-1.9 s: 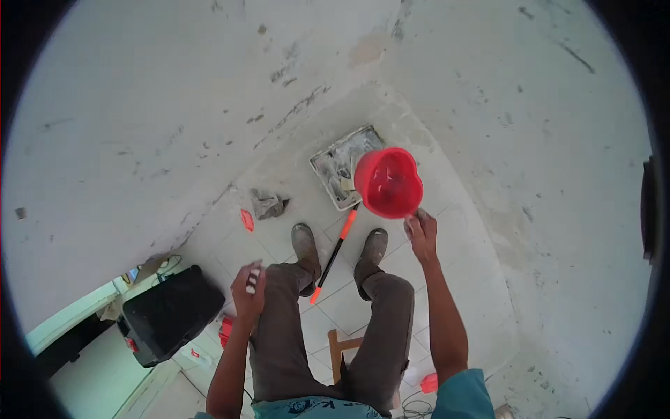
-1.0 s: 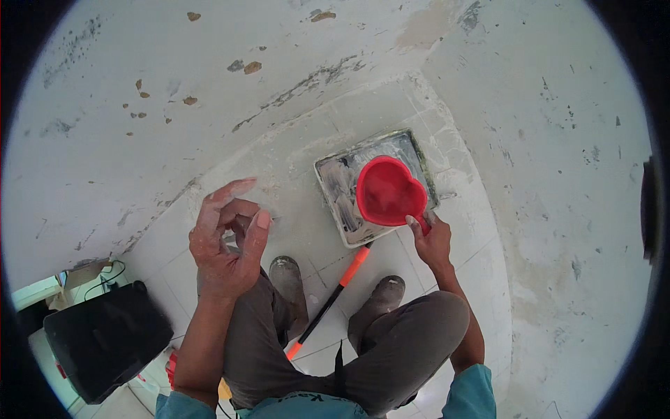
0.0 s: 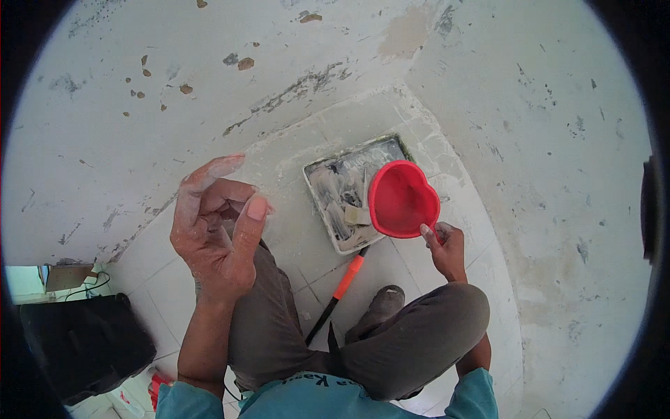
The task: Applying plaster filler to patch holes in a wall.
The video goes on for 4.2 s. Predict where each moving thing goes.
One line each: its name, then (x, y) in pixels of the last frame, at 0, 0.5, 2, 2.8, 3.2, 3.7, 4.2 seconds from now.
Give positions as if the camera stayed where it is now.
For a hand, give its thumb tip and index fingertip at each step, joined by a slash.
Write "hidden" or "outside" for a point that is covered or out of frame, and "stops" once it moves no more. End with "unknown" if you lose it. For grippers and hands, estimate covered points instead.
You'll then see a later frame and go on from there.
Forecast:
red heart-shaped water dipper: (403, 200) (399, 203) (432, 255) stops
putty knife with red-tipped handle: (359, 216) (359, 216) (359, 216) (357, 210) (343, 222) (349, 219) (360, 227)
left hand: (256, 201)/(231, 158) (273, 201)/(251, 158) (308, 191)/(305, 185) (321, 192)/(313, 194) (318, 191)/(309, 194) (322, 191)/(313, 194) (321, 190)/(315, 193)
right hand: (424, 228)/(429, 240) (419, 232)/(424, 244) (442, 255)/(452, 247) (385, 230)/(382, 210) (364, 243)/(358, 236) (371, 236)/(366, 230) (377, 227)/(378, 222)

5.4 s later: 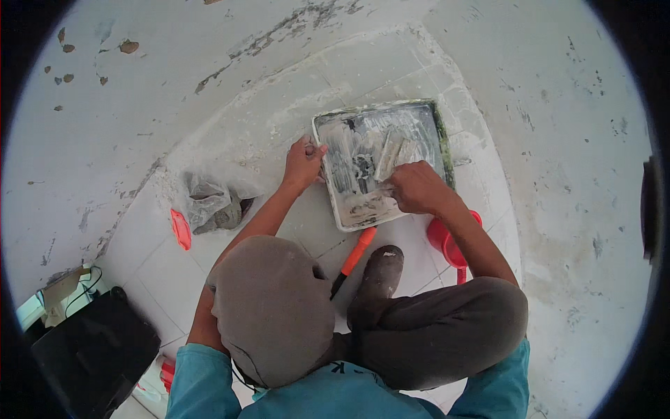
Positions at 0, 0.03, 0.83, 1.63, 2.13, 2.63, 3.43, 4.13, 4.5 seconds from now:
putty knife with red-tipped handle: (378, 193) (379, 195) (356, 180) (363, 189) (355, 166) (360, 189) (373, 201) (377, 193) (365, 200)
right hand: (399, 199)/(398, 194) (399, 200)/(398, 195) (380, 199)/(374, 186) (385, 210)/(371, 190) (377, 183)/(368, 170) (384, 207)/(372, 191) (391, 197)/(391, 184) (392, 190)/(397, 179) (371, 190)/(378, 186)

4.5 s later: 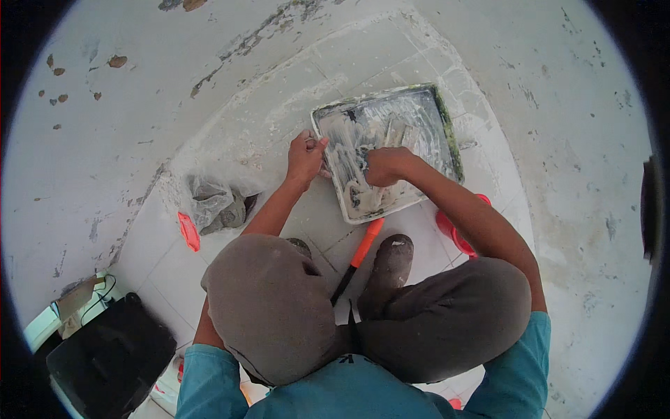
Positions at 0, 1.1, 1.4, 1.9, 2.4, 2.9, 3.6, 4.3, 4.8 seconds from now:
putty knife with red-tipped handle: (366, 189) (372, 199) (368, 197) (371, 200) (373, 190) (384, 188) (368, 179) (361, 184) (360, 196)
right hand: (372, 178)/(380, 174) (389, 201)/(392, 196) (390, 205)/(393, 201) (384, 208)/(391, 205) (396, 195)/(400, 190) (405, 195)/(409, 192) (389, 197)/(387, 192) (379, 193)/(378, 190) (380, 199)/(380, 196)

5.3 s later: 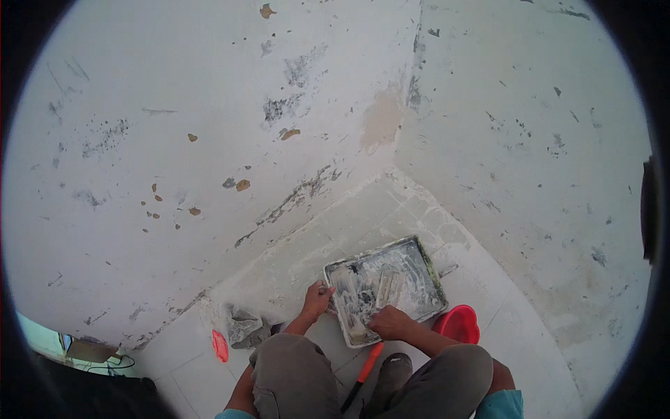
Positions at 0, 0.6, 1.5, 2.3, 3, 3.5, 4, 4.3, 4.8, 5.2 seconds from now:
putty knife with red-tipped handle: (365, 327) (367, 326) (374, 323) (394, 334) (401, 310) (392, 274) (380, 299) (379, 311) (384, 315) (409, 312)
rectangular plastering trowel: (389, 289) (389, 289) (389, 289) (396, 293) (333, 283) (343, 285) (345, 289) (353, 290) (349, 302) (342, 298)
left hand: (334, 287)/(330, 286) (333, 286)/(329, 285) (331, 289)/(326, 287) (399, 288)/(381, 283) (315, 282)/(331, 274) (324, 281)/(343, 275) (332, 283)/(346, 277) (338, 293)/(354, 289) (338, 301)/(358, 296) (329, 299)/(347, 289)
right hand: (378, 330)/(380, 328) (380, 331)/(381, 325) (387, 325)/(395, 318) (408, 342)/(413, 343) (417, 329)/(414, 318) (412, 299)/(406, 283) (401, 323)/(393, 303) (396, 325)/(389, 310) (402, 331)/(396, 317) (425, 329)/(421, 318)

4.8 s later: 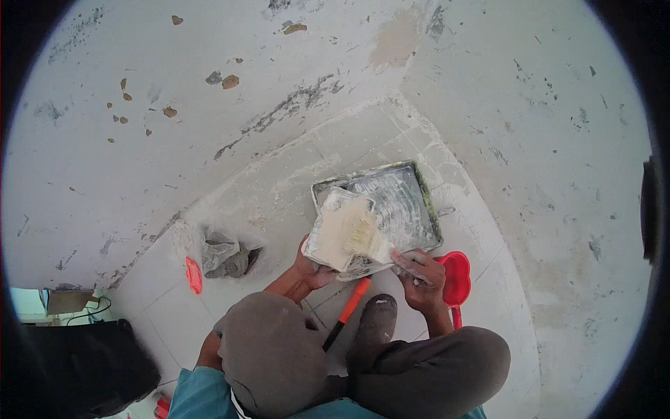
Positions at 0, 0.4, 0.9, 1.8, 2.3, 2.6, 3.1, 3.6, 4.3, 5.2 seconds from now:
plaster-smeared rectangular tray: (379, 217) (379, 217) (379, 217) (379, 217) (379, 217) (379, 217) (371, 228) (371, 229) (350, 234) (339, 251)
putty knife with red-tipped handle: (379, 247) (407, 248) (374, 248) (350, 214) (336, 227) (345, 223) (338, 214) (329, 210) (359, 269) (350, 304)
rectangular plastering trowel: (338, 228) (331, 222) (341, 233) (282, 219) (270, 240) (272, 240) (273, 242) (274, 244) (277, 250) (265, 254)
left hand: (325, 226)/(349, 222) (315, 222)/(337, 213) (330, 227)/(352, 222) (258, 220)/(278, 205) (248, 241)/(268, 228) (249, 241)/(270, 229) (252, 242)/(271, 231) (251, 243)/(273, 231) (264, 246)/(279, 239) (247, 253)/(272, 242)
right hand: (397, 270)/(394, 252) (423, 270)/(421, 257) (397, 262)/(397, 278) (367, 225)/(364, 220) (345, 245)/(345, 245) (359, 231)/(358, 227) (354, 217)/(352, 211) (341, 212)/(337, 203) (366, 258)/(363, 252) (361, 297)/(367, 291)

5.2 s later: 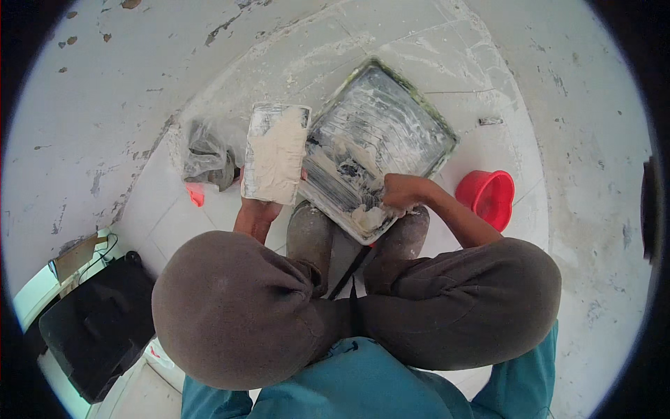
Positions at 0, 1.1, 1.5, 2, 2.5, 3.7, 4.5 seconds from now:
plaster-smeared rectangular tray: (371, 150) (381, 165) stops
putty knife with red-tipped handle: (376, 214) (359, 162) (409, 80) (394, 108) (459, 118) (439, 103) (398, 148)
rectangular plastering trowel: (275, 153) (271, 153) (332, 85) (337, 94) (308, 84) (332, 99) (280, 95)
left hand: (251, 154)/(283, 137) (250, 154)/(271, 139) (310, 83)/(340, 71) (310, 99)/(342, 88) (277, 94)/(306, 73) (308, 100)/(340, 87) (245, 105)/(275, 84)
right hand: (390, 208)/(396, 200) (378, 163)/(380, 173) (443, 135)/(439, 108) (433, 162)/(424, 131) (479, 172)/(478, 143) (457, 143)/(451, 129) (425, 170)/(422, 157)

